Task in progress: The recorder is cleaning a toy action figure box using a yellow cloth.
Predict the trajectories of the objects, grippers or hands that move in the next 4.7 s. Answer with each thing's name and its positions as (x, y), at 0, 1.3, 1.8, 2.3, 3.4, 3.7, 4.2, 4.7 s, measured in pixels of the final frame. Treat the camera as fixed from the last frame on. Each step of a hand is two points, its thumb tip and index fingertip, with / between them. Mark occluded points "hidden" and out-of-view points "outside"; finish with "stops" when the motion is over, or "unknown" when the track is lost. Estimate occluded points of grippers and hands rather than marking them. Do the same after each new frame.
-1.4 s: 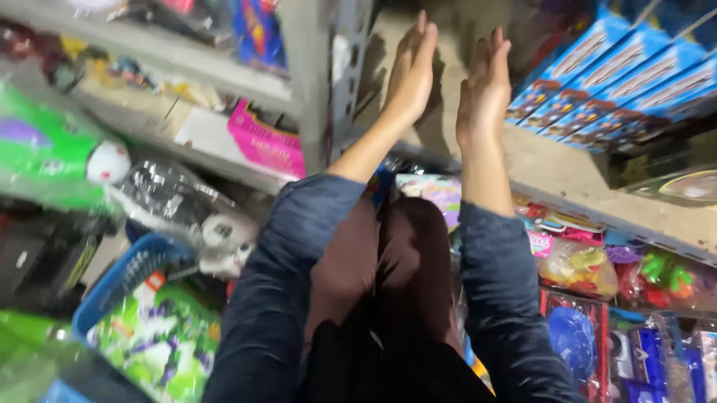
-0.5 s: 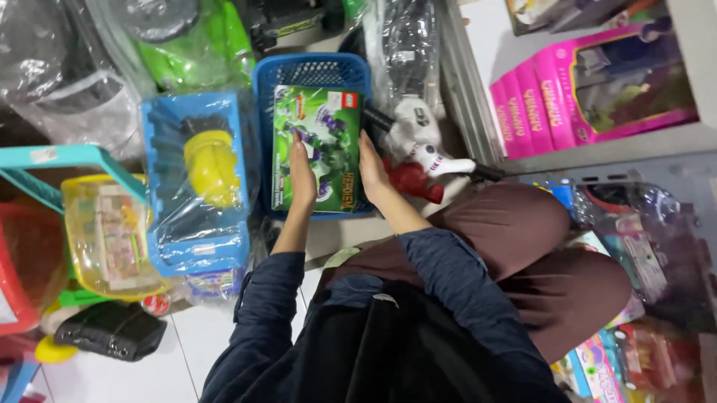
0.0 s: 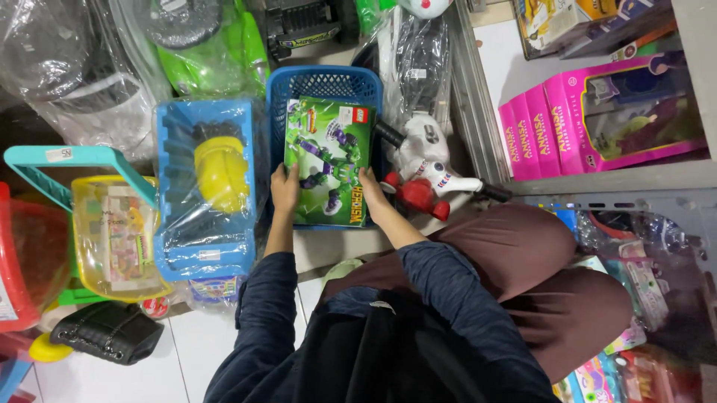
green Heroism action figure box: (327, 163) (694, 267) (710, 278) (700, 274) (675, 283) (681, 289) (687, 295) (679, 287)
yellow cloth: hidden hidden hidden hidden outside (639, 334) (621, 347) (628, 349)
left hand: (295, 164)/(283, 162) (557, 233)/(580, 191) (570, 236)/(597, 197) (564, 234)/(591, 194) (553, 268)/(585, 202) (555, 265)/(583, 201) (558, 273)/(580, 207) (554, 269)/(574, 202)
right hand: (363, 168)/(358, 163) outside unknown

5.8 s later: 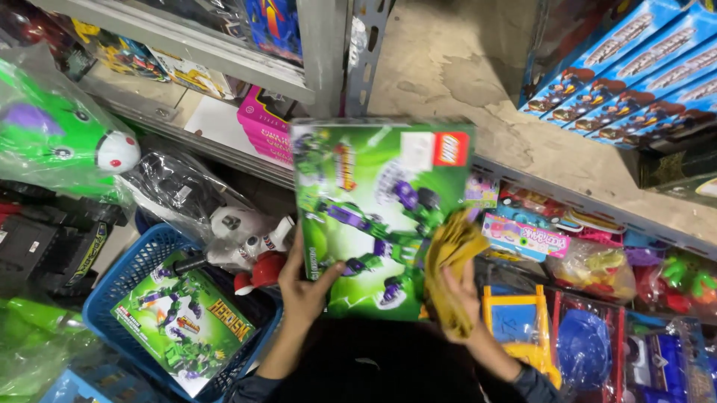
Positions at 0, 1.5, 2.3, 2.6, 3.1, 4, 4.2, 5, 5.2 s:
green Heroism action figure box: (379, 219) (407, 231) (421, 231) (422, 223) (421, 225) (412, 224) (410, 223) (349, 209) (348, 202)
yellow cloth: (451, 266) (476, 264) (506, 234) (507, 226) (498, 233) (505, 220) (473, 262) (438, 274) (462, 258)
left hand: (343, 265)/(304, 222) (357, 274)/(325, 225) (367, 268)/(334, 220) (372, 260)/(339, 219) (371, 261)/(337, 222) (367, 263)/(333, 222) (365, 260)/(331, 218) (335, 255)/(298, 227) (339, 254)/(284, 224)
right hand: (446, 286)/(455, 255) (450, 309)/(460, 283) (467, 278)/(501, 237) (469, 258)/(499, 229) (461, 257)/(485, 232) (465, 251)/(503, 223) (446, 278)/(475, 251) (441, 274)/(445, 246) (436, 284)/(465, 256)

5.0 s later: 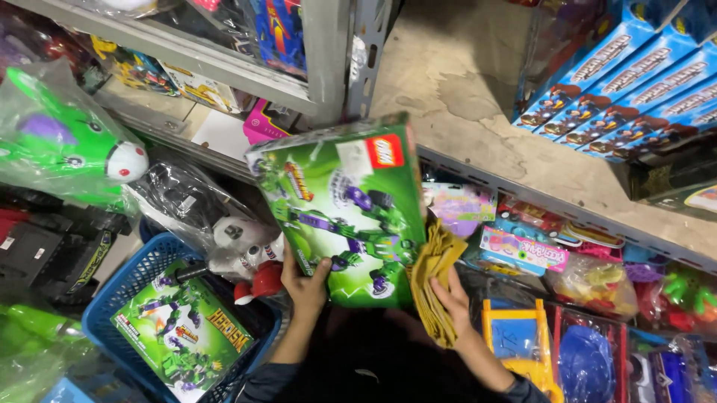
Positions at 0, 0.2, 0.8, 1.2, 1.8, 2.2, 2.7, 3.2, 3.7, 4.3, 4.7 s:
green Heroism action figure box: (347, 215) (346, 208) (401, 227) (407, 222) (414, 235) (409, 248) (409, 250) (407, 252) (401, 250) stops
yellow cloth: (435, 280) (458, 263) (493, 241) (495, 262) (513, 263) (501, 285) (500, 290) (497, 298) (501, 295) (544, 244) (514, 262)
left hand: (333, 260)/(296, 232) (336, 259)/(282, 229) (332, 244)/(303, 200) (333, 236)/(305, 206) (345, 248)/(316, 217) (342, 262)/(315, 237) (341, 263)/(314, 237) (340, 261)/(312, 239) (338, 260)/(310, 236) stops
right hand: (437, 280)/(441, 253) (432, 290)/(461, 261) (500, 278)/(493, 250) (467, 263)/(469, 259) (480, 275)/(484, 268) (478, 277)/(510, 266) (471, 291)/(499, 273) (469, 302)/(496, 285) (471, 302)/(480, 295) (480, 290)/(485, 289) (475, 291)/(477, 296)

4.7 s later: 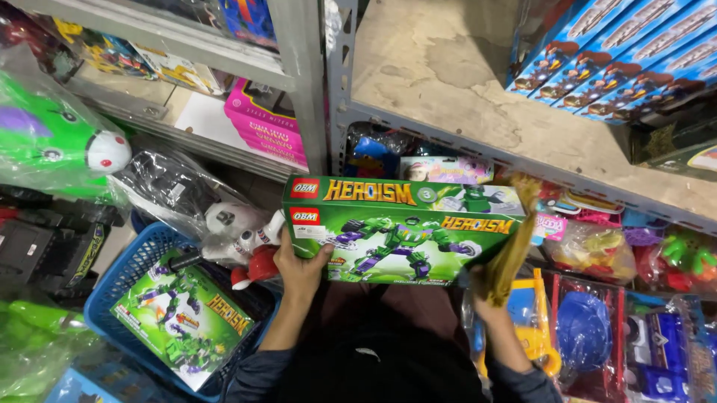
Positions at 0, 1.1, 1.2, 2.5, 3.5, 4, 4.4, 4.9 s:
green Heroism action figure box: (401, 229) (403, 226) (402, 227) (428, 218) (408, 201) stops
yellow cloth: (513, 241) (519, 219) (503, 241) (557, 134) (487, 196) (483, 210) (465, 240) (467, 236)
left hand: (332, 241)/(305, 220) (330, 234)/(304, 216) (331, 235)/(303, 216) (360, 246)/(346, 204) (345, 247)/(322, 219) stops
right hand: (474, 271)/(477, 276) (480, 252)/(501, 240) (468, 264)/(498, 245) (550, 177)/(568, 163) (460, 233)/(468, 221) (455, 236)/(481, 206) (436, 258)/(467, 220) (441, 259)/(467, 218)

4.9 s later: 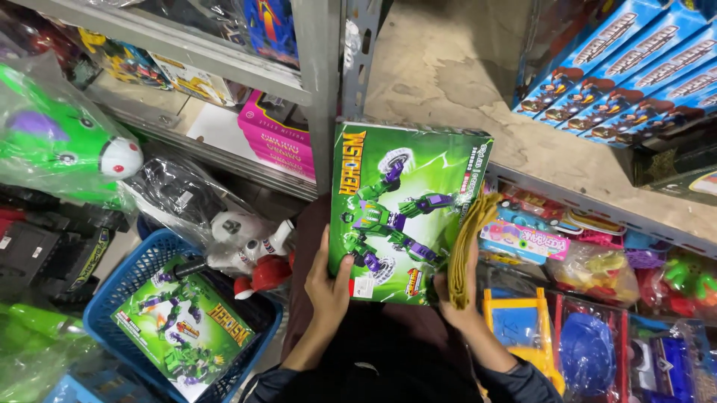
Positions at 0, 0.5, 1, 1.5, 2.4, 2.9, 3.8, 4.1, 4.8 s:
green Heroism action figure box: (407, 214) (405, 213) (384, 203) (387, 209) (382, 205) (399, 195) (409, 219) (403, 215) (403, 215)
yellow cloth: (469, 246) (461, 263) (450, 278) (450, 280) (463, 234) (536, 208) (537, 187) (498, 252) (515, 218)
left hand: (348, 256)/(325, 228) (347, 255)/(325, 227) (339, 253)/(317, 228) (337, 256)/(314, 230) (336, 255)/(315, 227) (327, 244)/(263, 210) (348, 236)/(313, 201) (346, 231)/(312, 200) (342, 229)/(315, 200)
right hand: (444, 269)/(470, 228) (436, 290)/(463, 250) (430, 302)/(458, 266) (427, 306)/(454, 265) (437, 269)/(465, 226) (508, 243)/(523, 243) (504, 240)/(497, 244) (468, 265)/(473, 260) (479, 262)/(475, 254)

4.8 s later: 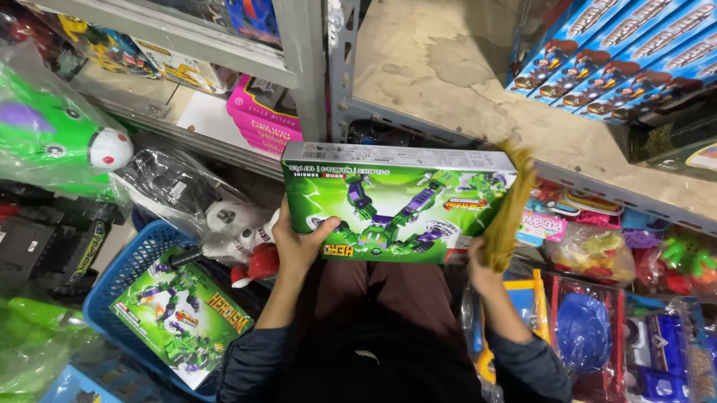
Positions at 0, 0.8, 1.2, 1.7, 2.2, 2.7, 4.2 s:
green Heroism action figure box: (398, 204) (393, 203) (399, 211) (413, 257) (385, 256) (395, 248) (382, 250)
yellow cloth: (510, 207) (485, 243) (523, 202) (504, 222) (479, 211) (447, 247) (411, 236)
left hand: (336, 217)/(309, 188) (334, 219)/(306, 189) (338, 224)/(310, 196) (325, 254)/(302, 204) (290, 246)/(294, 216) (316, 247)/(295, 207) (311, 253)/(298, 213)
right hand: (474, 251)/(470, 244) (456, 260)/(452, 265) (477, 243)/(475, 247) (484, 244)/(480, 236) (496, 224)/(482, 214) (441, 296)/(413, 254) (391, 272)/(372, 244)

